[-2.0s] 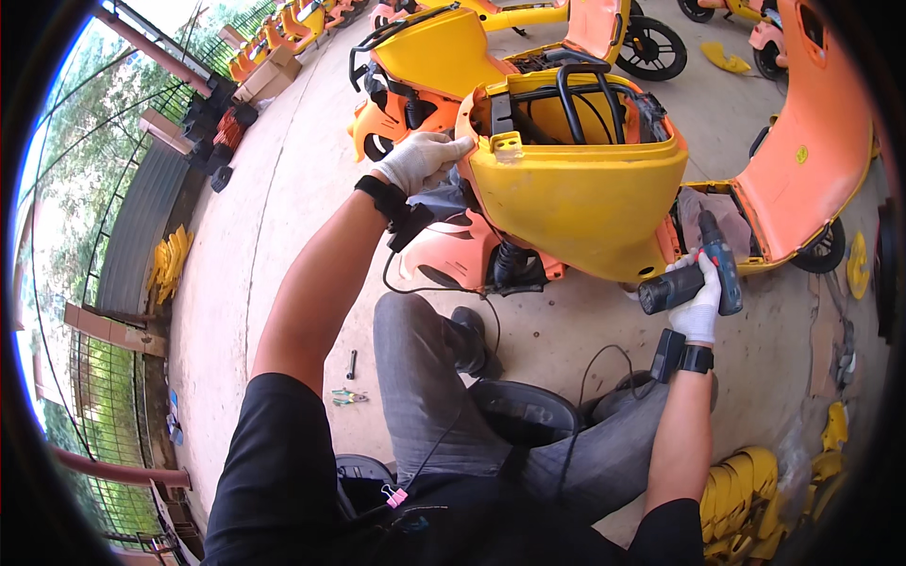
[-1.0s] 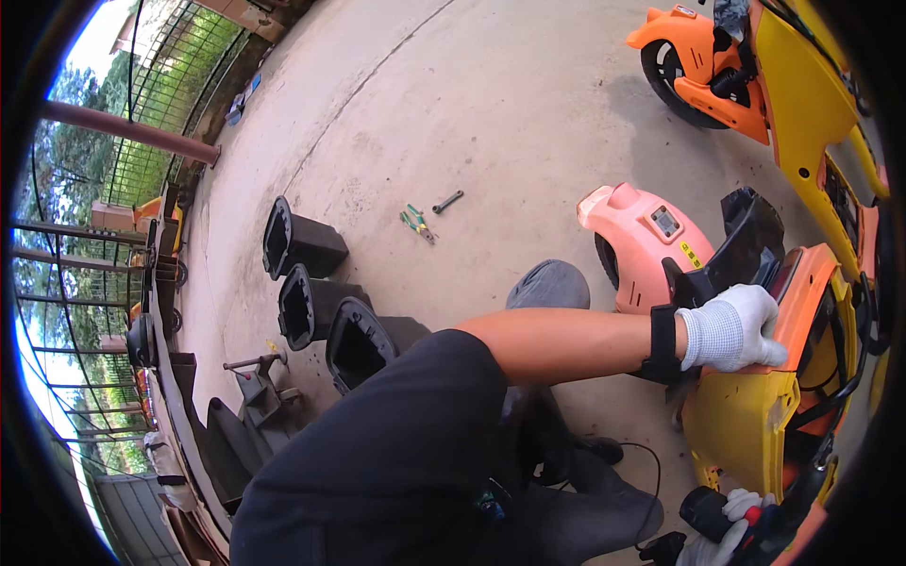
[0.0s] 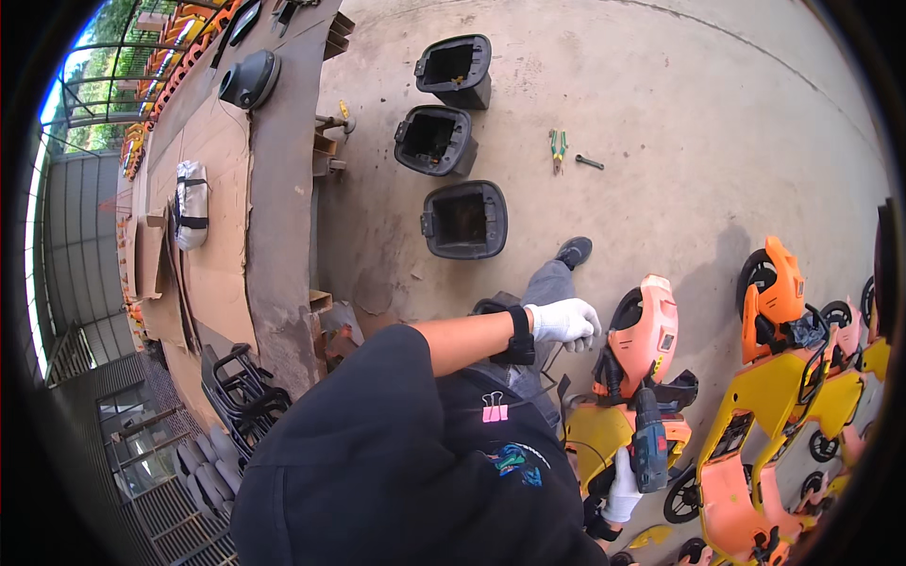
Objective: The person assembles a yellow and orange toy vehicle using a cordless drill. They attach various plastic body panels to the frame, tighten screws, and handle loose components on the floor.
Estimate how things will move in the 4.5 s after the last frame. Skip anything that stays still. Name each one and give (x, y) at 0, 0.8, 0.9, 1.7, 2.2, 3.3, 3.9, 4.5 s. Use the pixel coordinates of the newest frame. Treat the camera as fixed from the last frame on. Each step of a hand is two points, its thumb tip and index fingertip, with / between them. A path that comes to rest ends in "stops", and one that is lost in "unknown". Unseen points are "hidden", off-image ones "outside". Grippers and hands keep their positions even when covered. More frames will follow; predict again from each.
teal and black cordless drill: (648, 441) (729, 333) (732, 330) (812, 278) (791, 289) (685, 279) (631, 278) (749, 326)
left hand: (589, 331)/(595, 338) (572, 176)/(582, 187) (565, 167)/(575, 178) (719, 75)/(721, 88) (807, 100)/(802, 109) (814, 270)/(806, 266) (747, 383)/(747, 372) (726, 427)/(730, 419)
right hand: (623, 455)/(635, 445) (710, 345)/(719, 332) (713, 343)/(722, 331) (796, 287)/(797, 289) (781, 288)/(782, 292) (694, 255)/(680, 263) (656, 259)/(644, 266) (771, 325)/(756, 329)

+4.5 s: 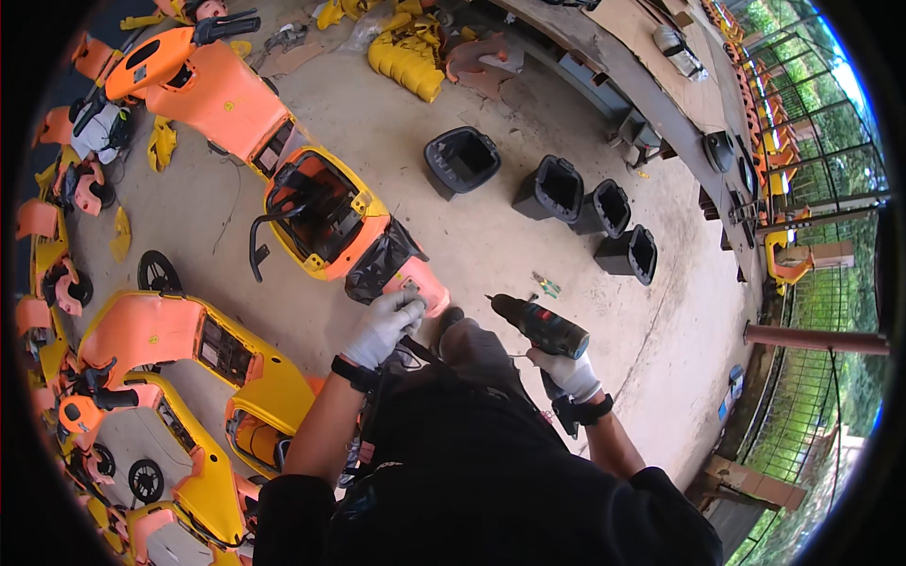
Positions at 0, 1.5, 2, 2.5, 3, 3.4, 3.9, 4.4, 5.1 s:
teal and black cordless drill: (545, 328) (541, 306) (526, 298) (524, 302) (519, 307) (513, 294) (466, 285) (409, 269) (410, 269)
left hand: (419, 304)/(424, 311) (441, 281)/(448, 283) (425, 275)/(435, 280) (431, 282)/(437, 298) (438, 296)/(440, 312) (433, 288)/(433, 305) (389, 261)/(400, 270) (368, 232)/(372, 243) (371, 238)/(379, 243)
right hand: (532, 354)/(531, 339) (535, 332)/(520, 311) (518, 329)/(513, 316) (520, 333)/(516, 319) (526, 321)/(511, 302) (520, 323)/(510, 307) (472, 314)/(466, 296) (407, 288)/(410, 274) (407, 291)/(410, 277)

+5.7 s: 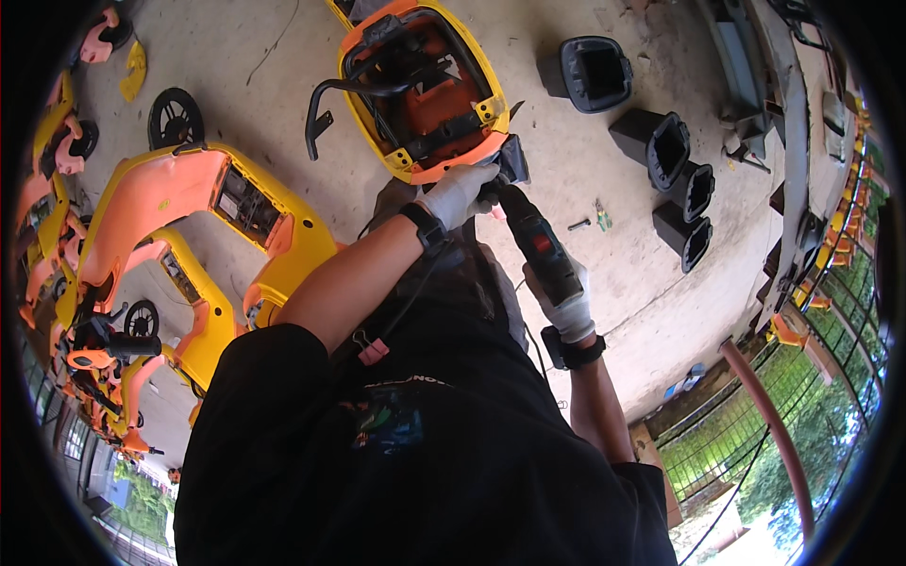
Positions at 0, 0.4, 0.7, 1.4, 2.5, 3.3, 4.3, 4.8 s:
teal and black cordless drill: (538, 243) (535, 248) (527, 243) (535, 242) (506, 194) (505, 183) (517, 187) (520, 189)
left hand: (492, 167)/(499, 176) (492, 169)/(493, 178) (490, 172)/(491, 178) (492, 167)/(494, 174) (483, 141)/(489, 146) (481, 137)/(480, 147) (470, 131)/(456, 125) (479, 161)/(461, 130)
right hand: (526, 271)/(535, 258) (530, 271)/(534, 248) (525, 269)/(529, 250) (530, 268)/(538, 249) (501, 215)/(511, 198) (490, 206)/(501, 198) (498, 211)/(507, 205) (501, 210)/(508, 206)

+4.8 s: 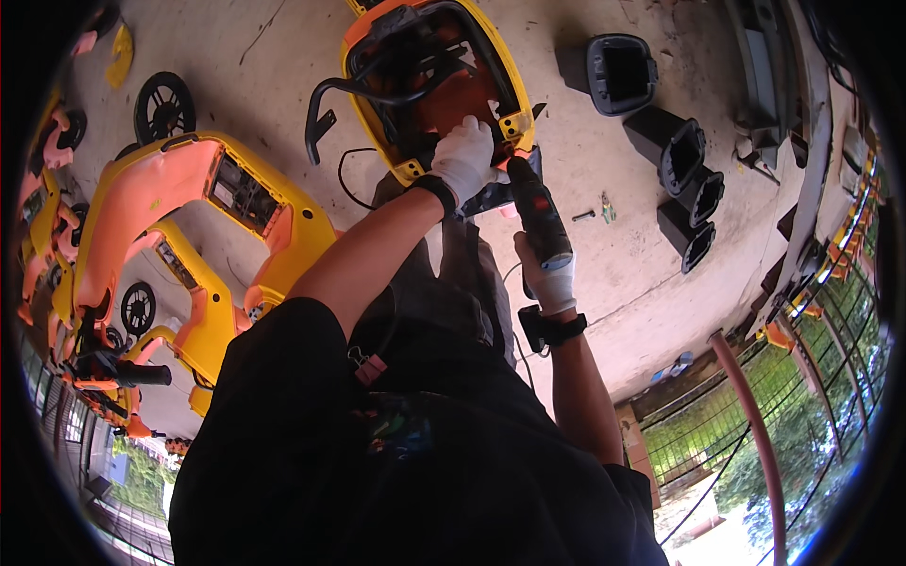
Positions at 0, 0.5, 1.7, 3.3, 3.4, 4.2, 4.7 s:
teal and black cordless drill: (539, 214) (538, 212) (545, 200) (555, 262) (559, 265) (562, 333) (557, 335)
left hand: (498, 174)/(480, 140) (502, 160)/(482, 135) (503, 163)/(484, 138) (460, 169)/(472, 171) (464, 173)/(475, 175) (504, 254)/(506, 260) (482, 258)/(492, 259)
right hand: (518, 235)/(525, 230) (518, 236)/(529, 227) (528, 230)/(530, 205) (533, 291)/(539, 268) (532, 295)/(539, 268) (538, 355)/(549, 330) (532, 359)/(538, 333)

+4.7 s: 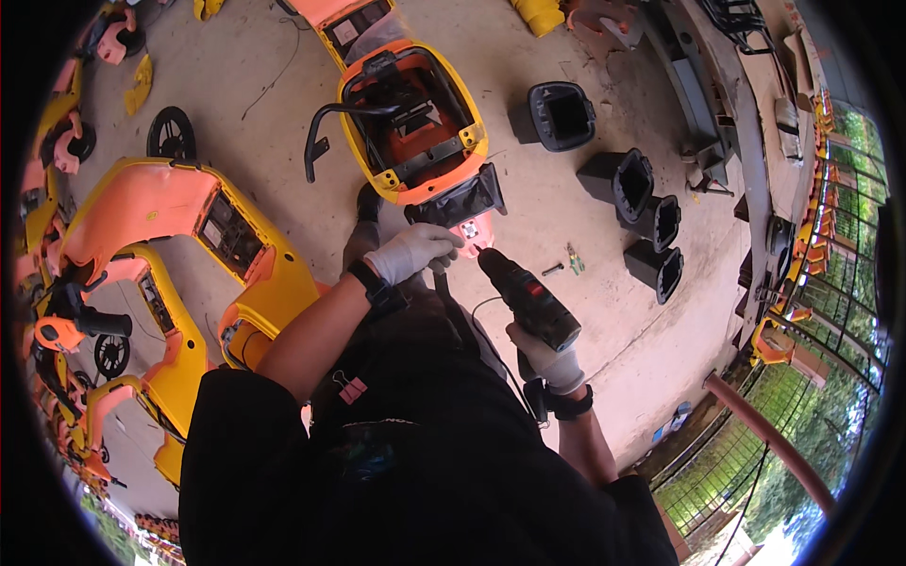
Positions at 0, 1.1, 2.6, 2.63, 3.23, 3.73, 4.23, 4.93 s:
teal and black cordless drill: (532, 300) (486, 271) (478, 267) (478, 267) (462, 271) (445, 258) (427, 244) (438, 222)
left hand: (450, 244)/(459, 248) (419, 223)/(424, 229) (409, 213)/(407, 232) (409, 214)/(407, 232) (408, 219)/(406, 234) (404, 204)/(408, 216) (406, 200)/(412, 201) (410, 200)/(410, 203)
right hand: (513, 332)/(513, 301) (471, 303)/(473, 288) (465, 304)/(469, 287) (465, 304)/(469, 286) (461, 296)/(464, 275) (443, 287)/(447, 262) (438, 258)/(438, 236) (437, 247)/(442, 225)

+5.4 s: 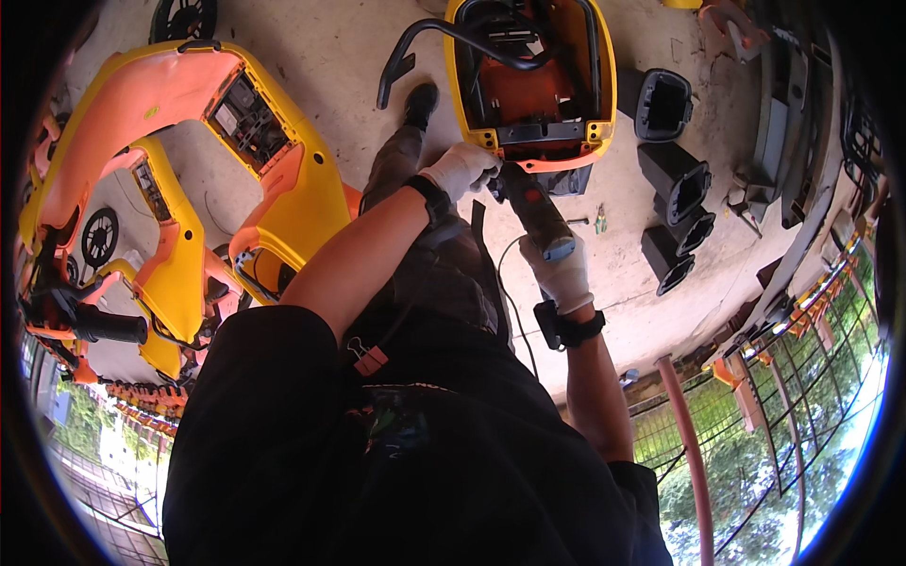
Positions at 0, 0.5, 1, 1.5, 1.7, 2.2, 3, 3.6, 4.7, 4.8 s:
teal and black cordless drill: (537, 211) (533, 210) (532, 213) (537, 217) (545, 223) (542, 231) (543, 232) (538, 238) (517, 221) (518, 217)
left hand: (499, 159)/(497, 161) (499, 167)/(489, 172) (483, 169)/(484, 167) (489, 149)/(494, 160) (485, 151)/(490, 161) (488, 157)/(495, 166) stops
right hand: (522, 242)/(535, 220) (519, 240)/(532, 219) (515, 242)/(529, 226) (517, 245)/(523, 239) (524, 246)/(527, 241) (521, 256)/(525, 247) (518, 259)/(524, 245) (519, 270)/(528, 258) (507, 242)/(520, 227) (506, 241)/(521, 227)

